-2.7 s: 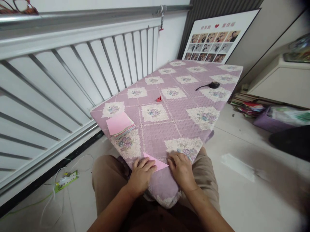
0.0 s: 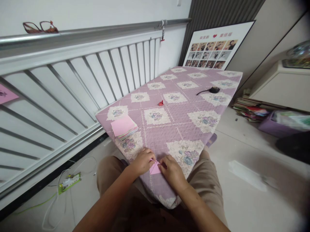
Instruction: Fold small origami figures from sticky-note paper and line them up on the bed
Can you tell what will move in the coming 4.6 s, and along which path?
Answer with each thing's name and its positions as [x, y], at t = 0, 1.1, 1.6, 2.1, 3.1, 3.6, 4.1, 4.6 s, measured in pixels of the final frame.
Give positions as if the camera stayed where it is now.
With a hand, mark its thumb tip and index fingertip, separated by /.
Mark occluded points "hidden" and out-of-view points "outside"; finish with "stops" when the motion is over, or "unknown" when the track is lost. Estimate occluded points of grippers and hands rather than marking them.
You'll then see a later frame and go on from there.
folded pink paper: [155, 168] [155, 162] [153, 165] [157, 176] [155, 175] [156, 176] [157, 173] [162, 174]
left hand: [153, 161]/[155, 162] [155, 166]/[155, 167] [154, 168]/[154, 168] [153, 171]/[153, 169] [153, 169]/[153, 166] [154, 170]/[154, 167] [154, 169]/[152, 167] [159, 172]/[157, 171]
right hand: [162, 165]/[161, 166] [161, 164]/[162, 169] [158, 176]/[157, 174] [159, 177]/[158, 175] [154, 182]/[159, 180] [156, 176]/[159, 180] [159, 175]/[157, 170] [164, 171]/[166, 177]

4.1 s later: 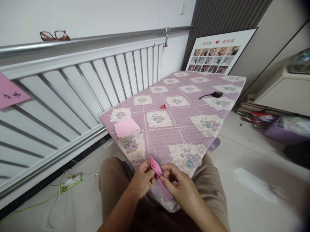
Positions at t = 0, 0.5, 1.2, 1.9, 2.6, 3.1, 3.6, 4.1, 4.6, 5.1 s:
folded pink paper: [159, 174] [163, 176] [165, 176] [162, 175] [161, 172] [162, 178] [164, 185] [167, 175] [167, 173] [166, 173]
left hand: [156, 170]/[154, 169] [160, 173]/[159, 172] [160, 171]/[162, 172] [157, 170]/[157, 171] [156, 169]/[160, 165] [162, 173]/[166, 166] [159, 163]/[163, 177] [167, 185]/[169, 181] [166, 177]/[168, 176] [167, 178]/[174, 176]
right hand: [160, 176]/[159, 171] [166, 173]/[167, 178] [167, 173]/[163, 174] [168, 175]/[162, 176] [167, 177]/[164, 178] [167, 177]/[164, 184] [168, 186]/[169, 190] [172, 182]/[168, 181] [172, 175]/[169, 175] [172, 174]/[169, 173]

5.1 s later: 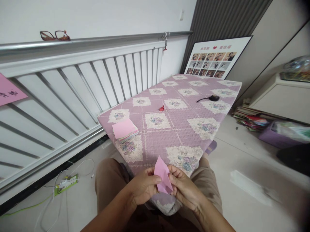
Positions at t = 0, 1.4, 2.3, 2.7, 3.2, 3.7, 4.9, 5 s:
folded pink paper: [163, 175] [160, 171] [159, 171] [160, 168] [160, 166] [161, 168] [161, 175] [161, 175]
left hand: [163, 180]/[170, 178] [158, 176]/[160, 169] [155, 173]/[156, 164] [157, 171]/[163, 171] [162, 176]/[164, 176] [162, 178]/[164, 175] [152, 180]/[155, 180] [158, 185]/[161, 177]
right hand: [168, 176]/[165, 175] [167, 173]/[164, 173] [165, 171]/[163, 165] [166, 172]/[164, 164] [168, 177]/[165, 173] [162, 173]/[162, 174] [162, 165]/[161, 170] [161, 165]/[161, 169]

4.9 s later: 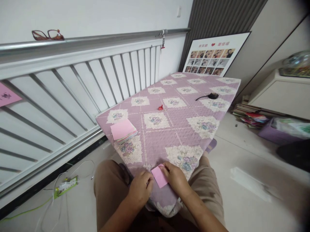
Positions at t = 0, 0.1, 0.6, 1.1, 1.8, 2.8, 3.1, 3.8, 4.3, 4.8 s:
left hand: [152, 181]/[155, 181] [157, 186]/[160, 178] [164, 197]/[166, 184] [156, 173]/[158, 167] [155, 172]/[157, 173] [153, 183]/[159, 176] [155, 178]/[154, 176] [156, 175]/[156, 170] [154, 173]/[157, 171] [153, 178]/[154, 181]
right hand: [161, 166]/[161, 171] [161, 166]/[160, 170] [167, 175]/[166, 177] [169, 175]/[166, 167] [168, 176]/[168, 176] [168, 190]/[162, 184] [169, 181]/[169, 181] [169, 179]/[168, 167] [165, 175]/[166, 177] [167, 179]/[164, 180]

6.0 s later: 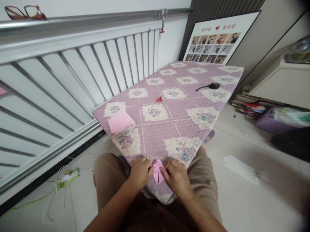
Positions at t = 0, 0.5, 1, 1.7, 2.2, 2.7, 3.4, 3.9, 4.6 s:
left hand: [152, 167]/[150, 169] [151, 166]/[152, 167] [152, 168]/[156, 169] [153, 172]/[157, 170] [153, 171]/[157, 169] [153, 171]/[156, 168] [153, 172]/[158, 168] [153, 172]/[159, 169] [160, 172]/[159, 170]
right hand: [162, 168]/[165, 171] [158, 173]/[153, 168] [164, 182]/[160, 171] [164, 171]/[162, 171] [159, 163]/[158, 165] [160, 160]/[160, 163] [165, 175]/[161, 172] [164, 174]/[161, 171] [163, 171]/[162, 173]

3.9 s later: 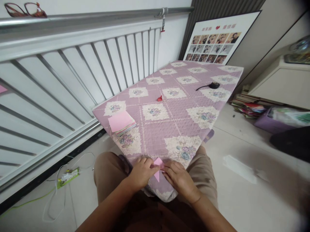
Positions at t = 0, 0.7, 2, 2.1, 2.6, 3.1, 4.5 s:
left hand: [154, 171]/[160, 167] [161, 171]/[159, 169] [159, 166]/[158, 166] [159, 165]/[158, 165] [157, 163]/[157, 165] [151, 170]/[155, 168] [154, 161]/[155, 162]
right hand: [164, 172]/[162, 169] [164, 170]/[163, 171] [165, 165]/[170, 170] [165, 165]/[170, 169] [164, 170]/[160, 167] [161, 168]/[158, 164] [162, 163]/[160, 165]

